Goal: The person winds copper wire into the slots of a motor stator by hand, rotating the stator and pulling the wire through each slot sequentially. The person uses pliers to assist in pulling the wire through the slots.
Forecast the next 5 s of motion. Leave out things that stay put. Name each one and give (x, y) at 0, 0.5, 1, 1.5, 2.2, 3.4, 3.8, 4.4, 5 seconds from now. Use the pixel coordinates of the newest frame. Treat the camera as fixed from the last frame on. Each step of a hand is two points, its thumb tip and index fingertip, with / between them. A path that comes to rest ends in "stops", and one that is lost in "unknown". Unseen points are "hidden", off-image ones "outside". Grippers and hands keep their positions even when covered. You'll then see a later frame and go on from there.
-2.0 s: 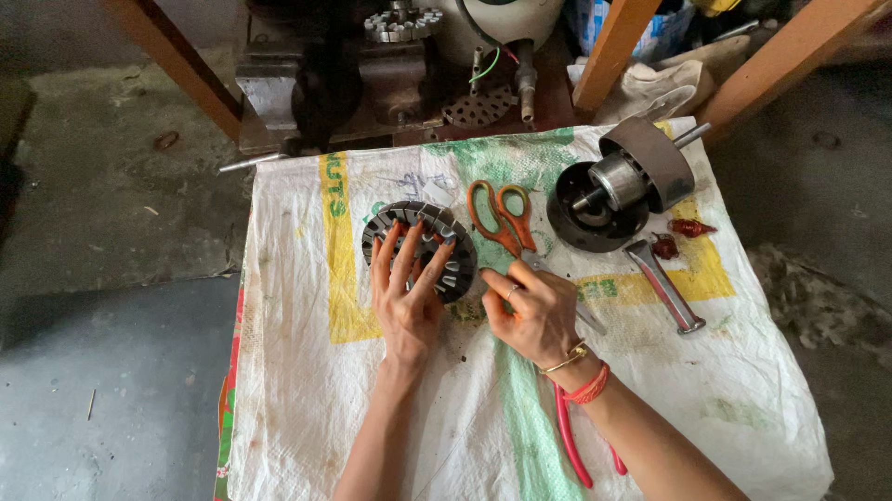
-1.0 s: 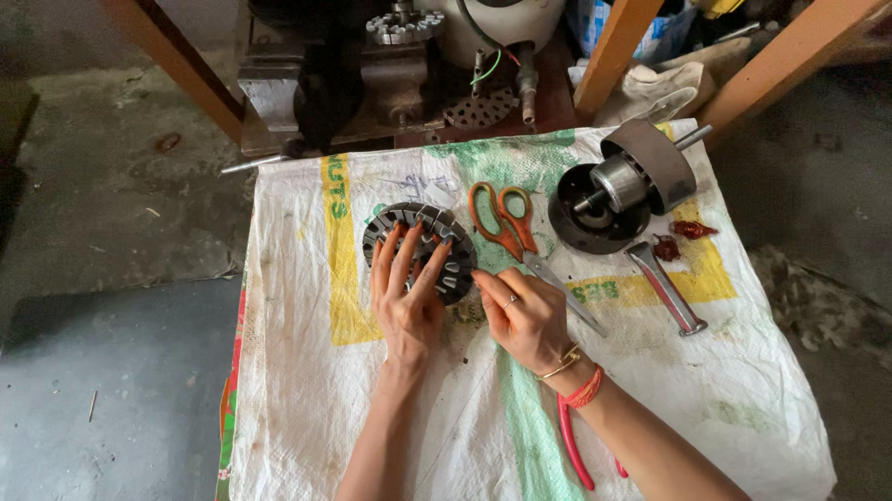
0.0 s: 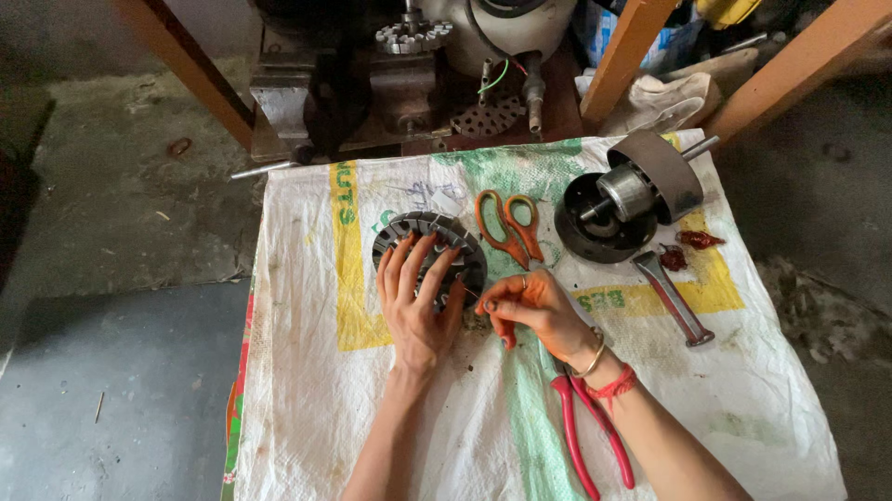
thin copper wire: (472, 298) (491, 324) (510, 259) (480, 243) (472, 244) (492, 273) (488, 277) (466, 304) (479, 294)
right hand: (491, 308)/(482, 314) (575, 380)/(539, 397) (582, 243)/(557, 240) (516, 273)/(495, 231) (501, 289)/(482, 252) (505, 282)/(501, 273) (506, 289)/(497, 275) (483, 317)/(471, 303) (491, 303)/(483, 310)

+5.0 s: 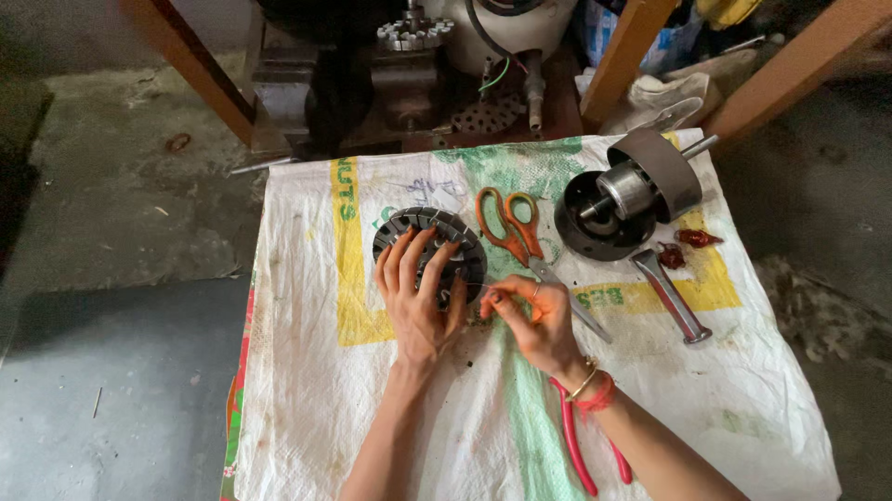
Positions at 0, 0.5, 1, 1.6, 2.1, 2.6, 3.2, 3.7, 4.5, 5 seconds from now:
round black slotted motor stator: (429, 259) (429, 257) (428, 256) (431, 256) (444, 263) (479, 262) (457, 259) stops
thin copper wire: (479, 288) (485, 269) (484, 262) hidden hidden hidden hidden (502, 252) (507, 245) (509, 243)
left hand: (457, 277)/(450, 243) (452, 275)/(450, 241) (443, 276)/(450, 242) (408, 249)/(382, 218) (420, 257)/(388, 237) (457, 267)/(427, 240) (483, 286)/(495, 250) (470, 279)/(485, 245) stops
right hand: (492, 297)/(483, 304) (520, 269)/(491, 234) (500, 269)/(484, 233) (478, 284)/(469, 283) (500, 269)/(487, 250) (532, 244)/(516, 239) (511, 255)/(502, 240) (518, 272)/(510, 251) (521, 263)/(514, 243) (528, 258)/(520, 240)

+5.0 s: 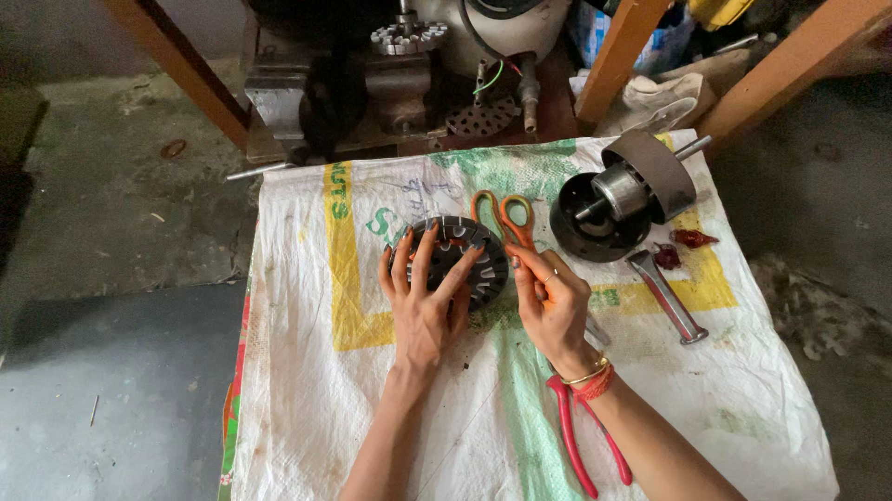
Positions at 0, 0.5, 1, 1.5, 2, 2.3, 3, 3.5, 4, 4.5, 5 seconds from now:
thin copper wire: (502, 248) (499, 255) (472, 279) (463, 304) (488, 314) (508, 255) (492, 243) (497, 249) (498, 255) (497, 259) hidden
left hand: (462, 284)/(476, 249) (461, 283)/(475, 248) (464, 282)/(474, 248) (457, 281)/(454, 270) (459, 279)/(455, 270) (464, 283)/(460, 264) (475, 295)/(459, 264) (472, 296)/(460, 270) (469, 306)/(466, 273) (465, 315)/(473, 275) (467, 300)/(457, 248)
right hand: (520, 262)/(513, 245) (520, 267)/(511, 254) (487, 290)/(479, 277) (494, 309)/(472, 317) (540, 338)/(526, 339) (580, 259)/(563, 228) (550, 263)/(513, 210) (559, 256)/(527, 213) (557, 256)/(524, 212) (559, 258)/(525, 210) (528, 288)/(506, 201)

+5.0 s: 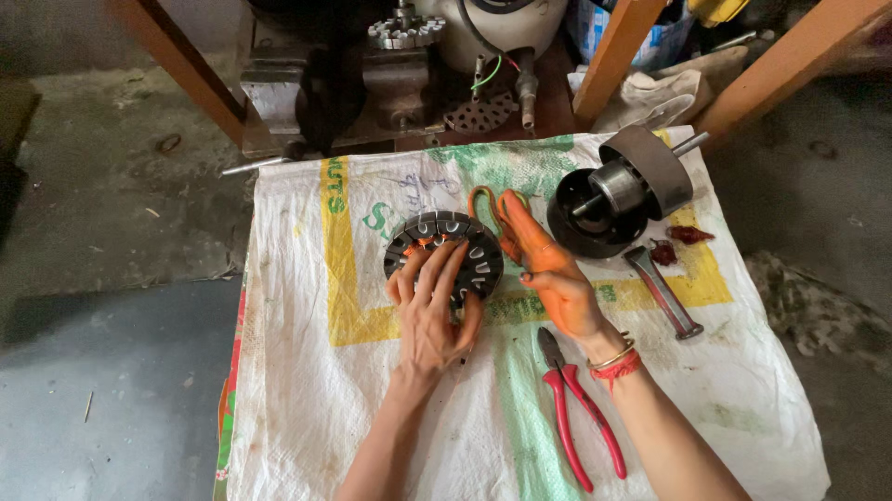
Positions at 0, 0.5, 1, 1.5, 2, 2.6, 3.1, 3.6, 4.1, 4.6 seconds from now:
right hand: (532, 285)/(511, 198) (475, 272)/(487, 194) (476, 257)/(476, 196) (489, 259)/(482, 198) (497, 259)/(471, 208) (514, 232)/(491, 213) (508, 240)/(478, 215) (516, 233)/(488, 217) (511, 237)/(472, 225) (515, 232)/(486, 223)

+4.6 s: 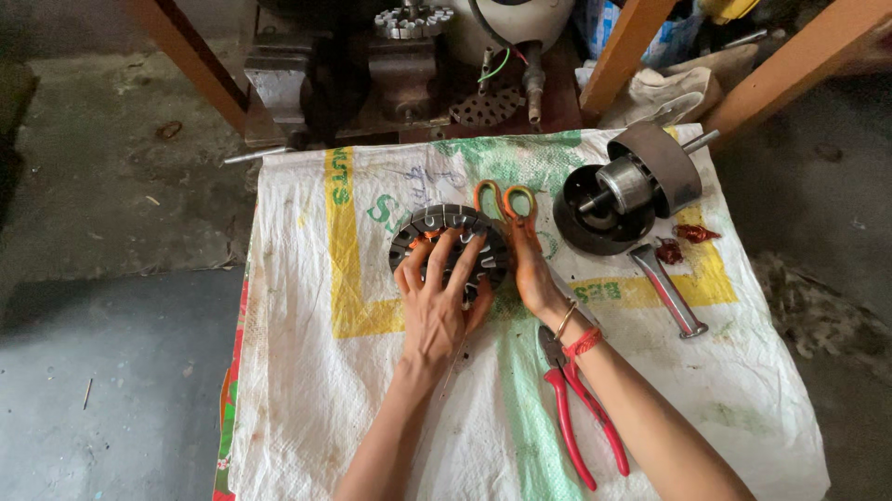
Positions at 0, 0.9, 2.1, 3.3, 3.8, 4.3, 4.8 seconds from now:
left hand: (483, 282)/(478, 238) (479, 279)/(468, 242) (481, 280)/(474, 258) (475, 283)/(477, 270) stops
right hand: (522, 226)/(492, 216) (518, 235)/(513, 228) (504, 263)/(510, 261) (568, 321)/(550, 301) (552, 268)/(535, 246) (542, 250)/(518, 223) (498, 274)/(490, 261)

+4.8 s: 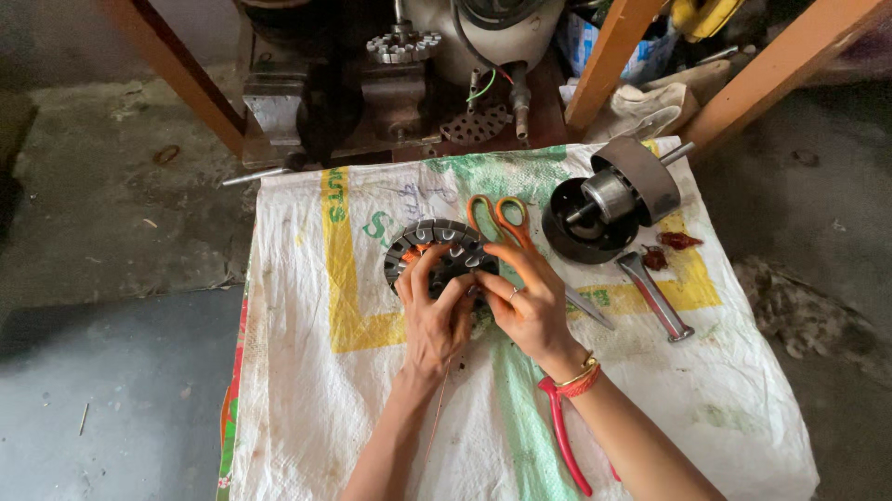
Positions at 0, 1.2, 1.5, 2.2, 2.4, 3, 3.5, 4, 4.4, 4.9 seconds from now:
thin copper wire: (443, 390) (442, 387) (441, 386) (429, 379) (441, 378) (459, 364) (481, 293) (481, 287) (491, 251) (495, 246)
left hand: (470, 293)/(472, 276) (466, 295)/(473, 281) (465, 289)/(470, 277) (428, 278)/(434, 279) (442, 294)/(447, 290) (487, 316)/(464, 262) (497, 327)/(485, 265) (493, 321)/(465, 251) (506, 321)/(468, 250) (490, 309)/(472, 257)
right hand: (489, 284)/(481, 271) (494, 275)/(519, 224) (494, 276)/(497, 239) (494, 272)/(503, 239) (485, 293)/(475, 262) (484, 292)/(485, 283) (497, 297)/(491, 288) (542, 276)/(519, 274) (572, 258)/(534, 256) (534, 258)/(528, 217)

